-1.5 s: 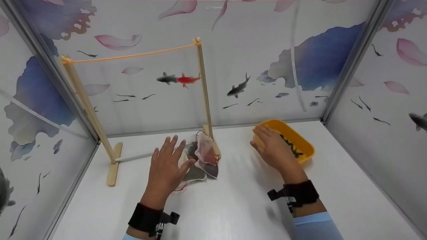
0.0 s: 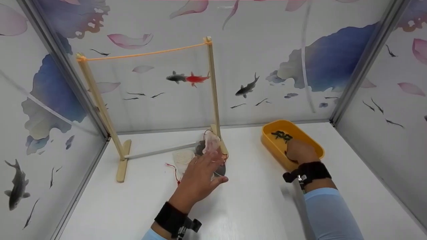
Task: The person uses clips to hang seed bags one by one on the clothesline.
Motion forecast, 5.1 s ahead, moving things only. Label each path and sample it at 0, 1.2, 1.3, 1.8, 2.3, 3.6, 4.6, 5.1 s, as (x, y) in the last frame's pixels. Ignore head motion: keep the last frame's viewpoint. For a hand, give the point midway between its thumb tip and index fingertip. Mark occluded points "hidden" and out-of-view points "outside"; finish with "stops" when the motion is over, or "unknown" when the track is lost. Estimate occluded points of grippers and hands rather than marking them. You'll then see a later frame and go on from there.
dark green clip: hidden (174, 195) (170, 199) (151, 220) (151, 223) (202, 155) (194, 147) (189, 146)
left hand: (229, 168) (191, 167) (189, 181) (157, 155) (147, 153) (202, 154) (196, 152) (189, 149)
right hand: (292, 156) (216, 162) (214, 165) (189, 200) (160, 222) (207, 159) (213, 147) (222, 141)

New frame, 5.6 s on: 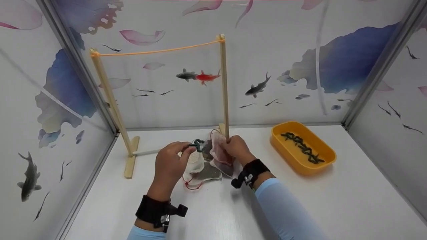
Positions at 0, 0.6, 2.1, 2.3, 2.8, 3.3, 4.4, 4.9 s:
mesh bag of red seeds: (220, 149) (217, 136) (216, 68) (216, 69) (221, 71) (212, 77) stops
dark green clip: (197, 145) (194, 140) (205, 41) (209, 46) (214, 47) (211, 54) stops
left hand: (197, 148) (193, 142) (205, 39) (210, 43) (217, 50) (216, 85) (250, 174) (256, 182)
right hand: (227, 147) (223, 128) (223, 62) (224, 61) (227, 63) (240, 76) unknown

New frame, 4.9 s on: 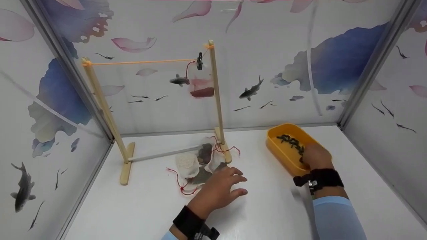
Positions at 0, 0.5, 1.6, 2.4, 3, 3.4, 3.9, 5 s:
dark green clip: hidden hidden (205, 144) (207, 148) (210, 150) (210, 148) (203, 146) (191, 143)
left hand: (249, 185) (246, 183) (208, 144) (212, 148) (215, 153) (212, 152) (202, 148) (192, 145)
right hand: (309, 161) (307, 157) (210, 147) (214, 145) (214, 151) (216, 149) (219, 146) (220, 152)

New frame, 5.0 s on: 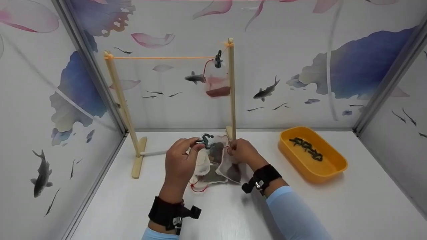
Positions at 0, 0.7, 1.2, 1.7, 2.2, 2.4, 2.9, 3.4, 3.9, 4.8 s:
mesh bag of black seeds: (231, 167) (215, 139) (206, 97) (199, 91) (200, 92) (199, 91) (199, 90) (197, 91) (199, 95) (199, 95)
dark green clip: (206, 141) (196, 132) (183, 59) (190, 53) (189, 55) (193, 57) (197, 62) (199, 64) (199, 71) (199, 70)
left hand: (206, 143) (196, 133) (185, 63) (192, 51) (190, 52) (194, 53) (197, 57) (200, 59) (201, 62) (215, 143)
right hand: (231, 152) (224, 128) (214, 86) (211, 76) (212, 76) (211, 75) (212, 73) (211, 75) (224, 80) (274, 128)

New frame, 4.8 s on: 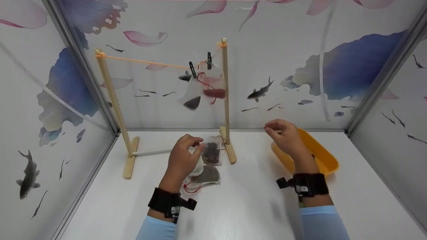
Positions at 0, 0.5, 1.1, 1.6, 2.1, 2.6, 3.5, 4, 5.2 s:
dark green clip: hidden hidden hidden hidden hidden (277, 136) (213, 149) (211, 151) (195, 141)
left hand: (208, 143) (224, 152) (255, 178) (261, 189) (258, 186) (230, 161) (215, 149) (213, 152) (195, 143)
right hand: (267, 129) (291, 141) (304, 161) (308, 167) (310, 163) (278, 141) (220, 154) (218, 156) (220, 145)

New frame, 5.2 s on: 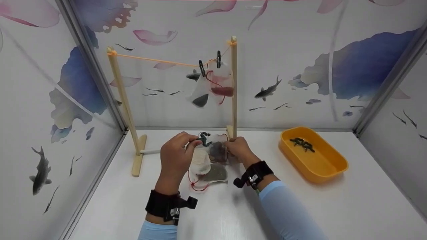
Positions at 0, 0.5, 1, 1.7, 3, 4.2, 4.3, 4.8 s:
mesh bag of brown seeds: (218, 151) (218, 150) (215, 142) (194, 115) (189, 89) (185, 87) (186, 87) (190, 90)
dark green clip: (204, 139) (204, 139) (199, 136) (184, 129) (183, 62) (184, 66) stops
left hand: (204, 141) (204, 140) (199, 139) (183, 132) (183, 56) (185, 59) stops
right hand: (227, 144) (226, 140) (219, 134) (204, 103) (197, 81) stops

